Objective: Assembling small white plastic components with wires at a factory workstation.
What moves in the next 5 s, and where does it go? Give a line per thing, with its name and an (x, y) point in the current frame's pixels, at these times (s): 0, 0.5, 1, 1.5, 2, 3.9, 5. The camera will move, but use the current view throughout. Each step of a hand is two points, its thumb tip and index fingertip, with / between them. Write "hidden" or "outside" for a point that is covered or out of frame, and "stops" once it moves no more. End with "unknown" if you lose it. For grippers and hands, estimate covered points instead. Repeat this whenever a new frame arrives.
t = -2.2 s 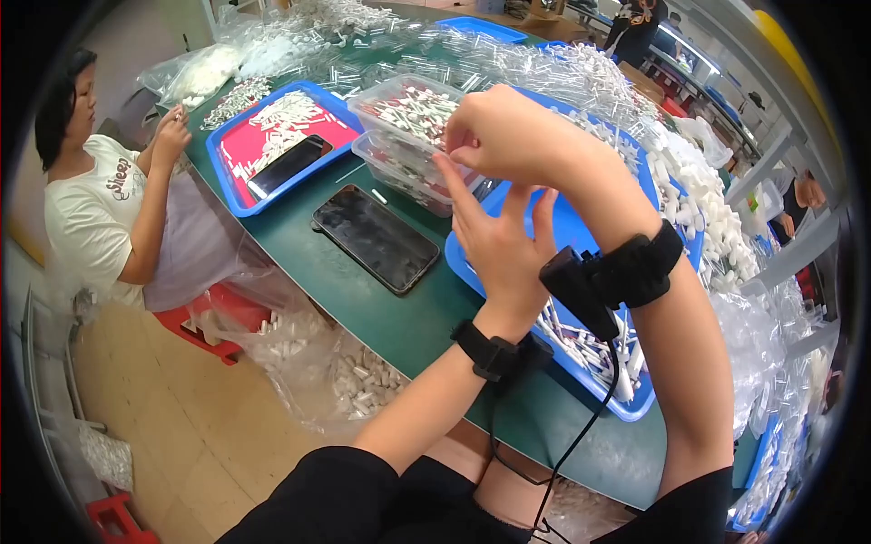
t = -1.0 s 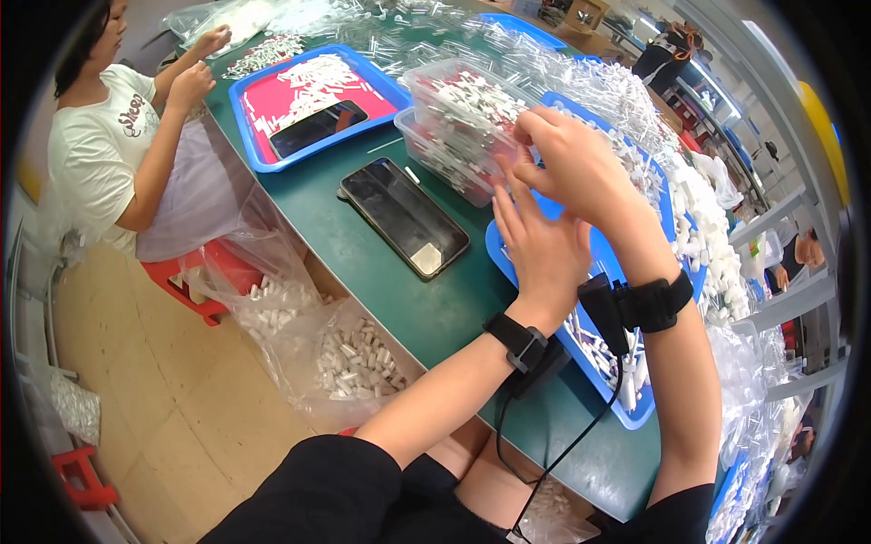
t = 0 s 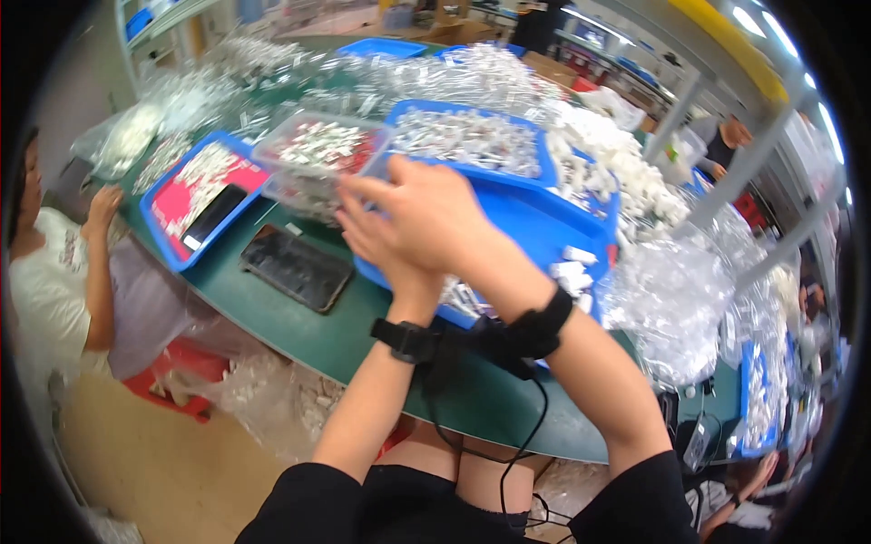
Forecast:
clear plastic tub of small wired parts: (321, 150) (321, 151) (343, 154) (326, 156) stops
left hand: (443, 196)/(389, 175) (446, 206)/(423, 195) (437, 207)/(429, 203) (488, 227)/(483, 219) (535, 285)/(537, 281) (527, 271)/(529, 276) (536, 280)/(536, 292)
right hand: (363, 213)/(352, 185) (368, 234)/(378, 218) (367, 255)/(369, 237) (563, 282)/(562, 261) (554, 304)/(545, 308) (573, 290)/(561, 304) (574, 290)/(574, 318)

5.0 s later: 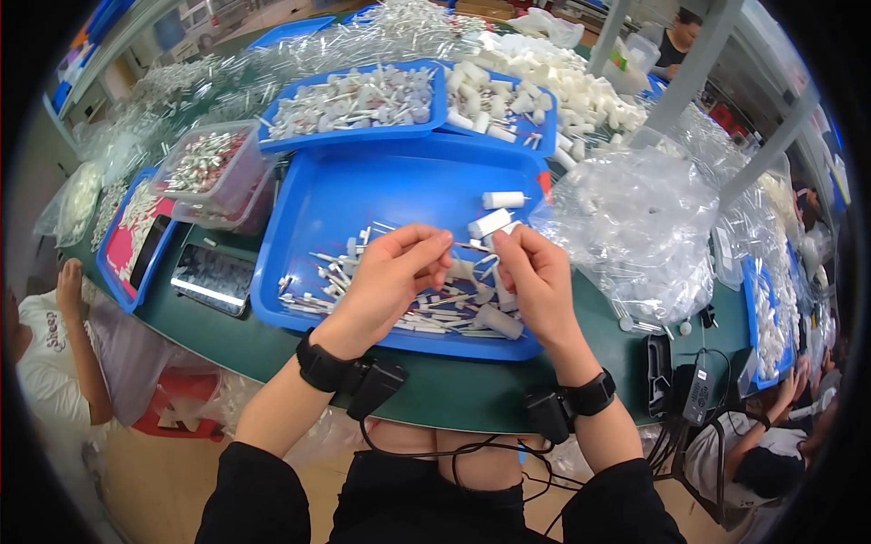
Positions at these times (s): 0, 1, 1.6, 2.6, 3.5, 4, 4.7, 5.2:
crumpled clear plastic bag: (633, 234) (633, 234) (633, 234) (667, 220) (654, 223) stops
thin white rod with wire: (470, 246) (456, 247) (422, 250) (446, 237) (469, 230) (449, 203) (455, 238) (332, 183)
left hand: (441, 235)/(448, 248) (426, 233)/(434, 235) (407, 225)/(409, 234) (421, 221)/(421, 227) (445, 228)/(453, 225) (413, 190)/(422, 192) (421, 226)/(433, 221) (282, 159)/(306, 152)
right hand: (497, 238)/(507, 271) (517, 229)/(527, 219) (633, 221)/(658, 203) (630, 233)/(625, 225) (479, 233)/(476, 246) (467, 274)/(480, 252) (486, 246)/(471, 239) (513, 233)/(513, 218)

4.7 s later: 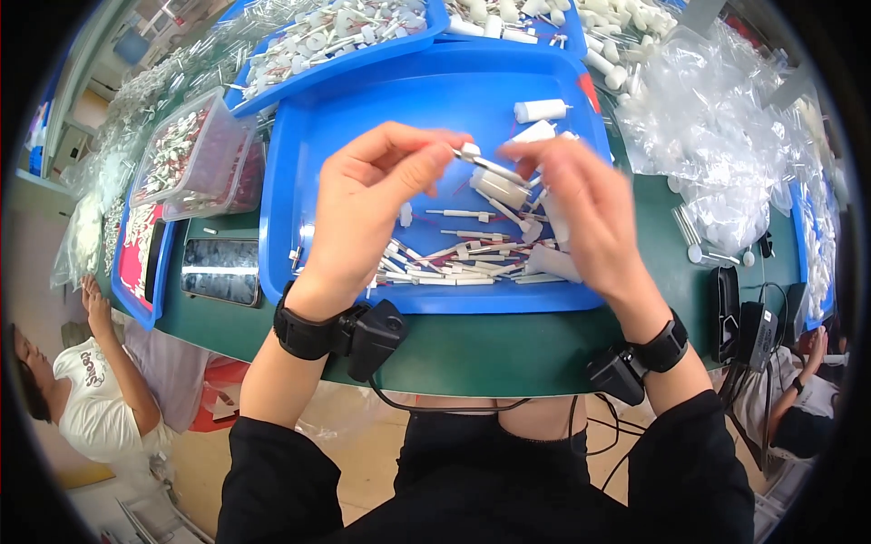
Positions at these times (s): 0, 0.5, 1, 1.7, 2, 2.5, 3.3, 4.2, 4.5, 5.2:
thin white rod with wire: (490, 166) (313, 128) (345, 145) (418, 135) (475, 106) (443, 113) (453, 116) (451, 118) (454, 125) (468, 142)
small translucent round cap: hidden hidden hidden (419, 148) (451, 139) (430, 143) (441, 143) (438, 142) (436, 150) (438, 152)
left hand: (442, 157)/(457, 148) (240, 119)/(271, 101) (298, 106)/(324, 90) (407, 128)/(400, 92) (431, 144)/(450, 121) (424, 163)/(424, 143) (438, 159)/(434, 134) (434, 161)/(431, 136) (437, 167)/(437, 138) (441, 162)/(446, 140)
right hand: (532, 171)/(509, 164) (560, 151)/(558, 131) (430, 276)/(411, 244) (501, 177)/(525, 134) (459, 250)/(454, 158) (498, 34)/(499, 36) unknown

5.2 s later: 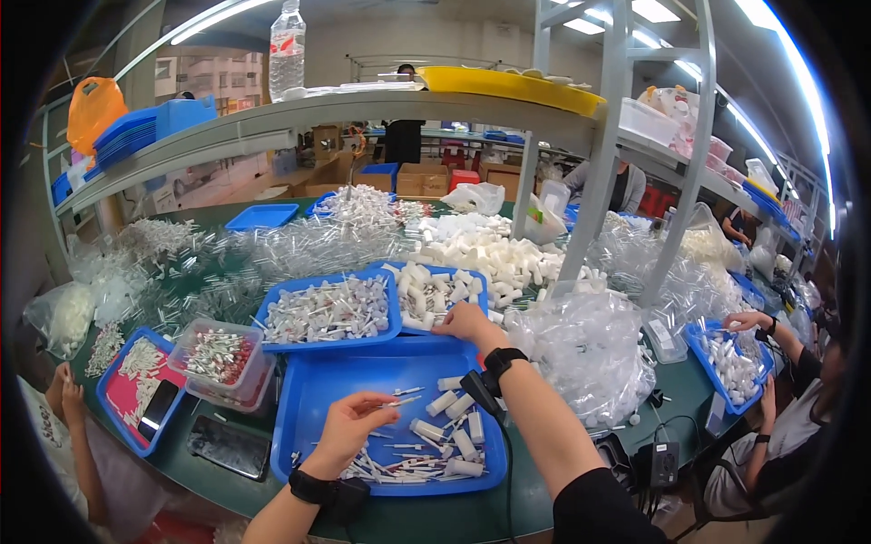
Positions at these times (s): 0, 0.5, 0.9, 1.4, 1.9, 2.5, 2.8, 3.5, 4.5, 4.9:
crumpled clear plastic bag: (578, 354) (578, 354) (578, 354) (578, 354) (602, 349) (604, 341) (602, 341) (599, 339) (572, 365) (572, 365)
thin white rod with wire: (406, 401) (396, 403) (394, 396) (392, 387) (396, 392) (398, 394) (399, 394) (400, 394) (403, 392) (394, 388)
small translucent round cap: (388, 407) (379, 407) (377, 401) (374, 393) (377, 400) (376, 400) (377, 401) (377, 402) (383, 397) (374, 387)
white plastic cylinder housing: hidden hidden hidden hidden hidden hidden hidden hidden (520, 423) (430, 392)
right hand: (431, 332)/(445, 329) (431, 331)/(438, 322) (441, 325)/(431, 304) (459, 312)/(463, 303) (600, 345)/(608, 340) (606, 347)/(622, 343) (598, 351)/(610, 345) (594, 349)/(605, 345) (508, 438)/(516, 424) (426, 392)/(419, 388)

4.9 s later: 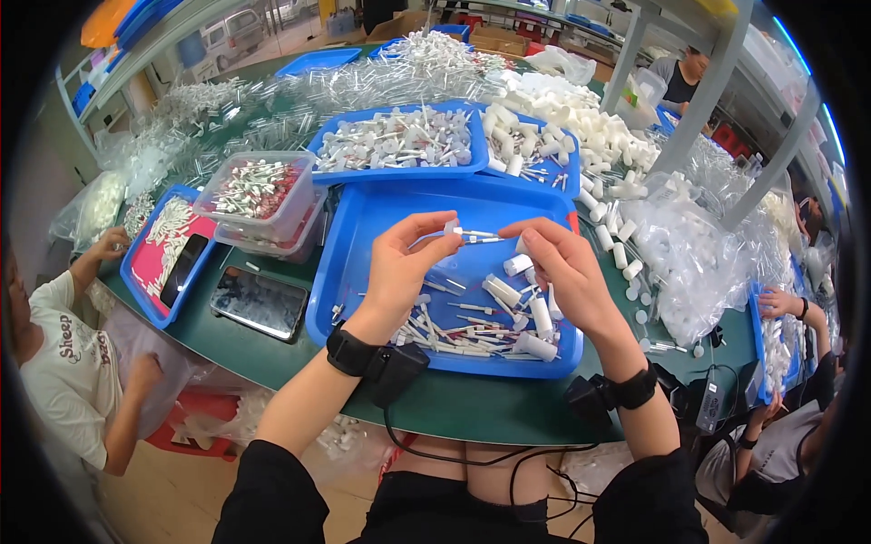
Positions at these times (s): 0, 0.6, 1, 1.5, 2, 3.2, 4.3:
thin white rod with wire: (478, 234) (483, 257) (486, 253) (490, 252) (492, 260) (486, 252) (479, 259)
small translucent round cap: (453, 228) (461, 246) (459, 245) (460, 244) (468, 251) (462, 247) (471, 256)
white plastic cylinder housing: (525, 245) (527, 264) (528, 261) (528, 259) (521, 267) (519, 253) (501, 262)
left hand: (454, 237)/(453, 216) (461, 256)/(462, 235) (458, 253)/(458, 234) (461, 254)/(459, 232) (467, 264)/(462, 237) (466, 256)/(465, 243) (468, 269)/(472, 246)
right hand: (522, 243)/(511, 237) (518, 274)/(514, 249) (519, 273)/(513, 247) (519, 268)/(512, 246) (526, 263)/(507, 260) (524, 263)/(522, 248) (518, 278)/(514, 252)

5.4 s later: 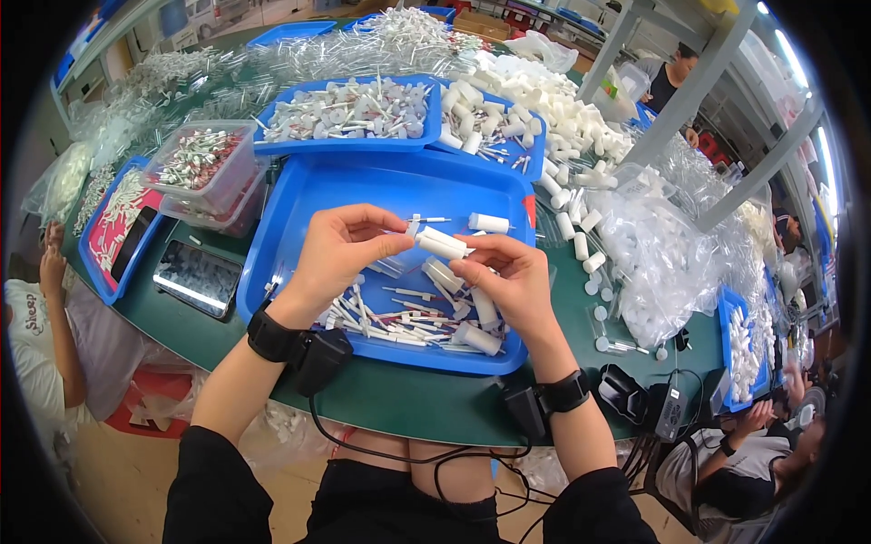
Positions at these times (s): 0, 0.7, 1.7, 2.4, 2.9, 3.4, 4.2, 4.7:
small translucent round cap: (412, 231) (413, 233) (414, 243) (415, 241) (417, 245) (419, 247) (437, 239) (440, 228)
white plastic cylinder housing: (441, 243) (444, 244) (440, 253) (439, 251) (442, 255) (444, 254) (459, 247) (457, 239)
left hand: (403, 242)/(404, 230) (404, 243)/(406, 229) (406, 255)/(407, 243) (405, 253)/(406, 247) (410, 258)/(409, 248) (409, 257)/(411, 247) (419, 264)/(430, 239) (418, 261)/(432, 224)

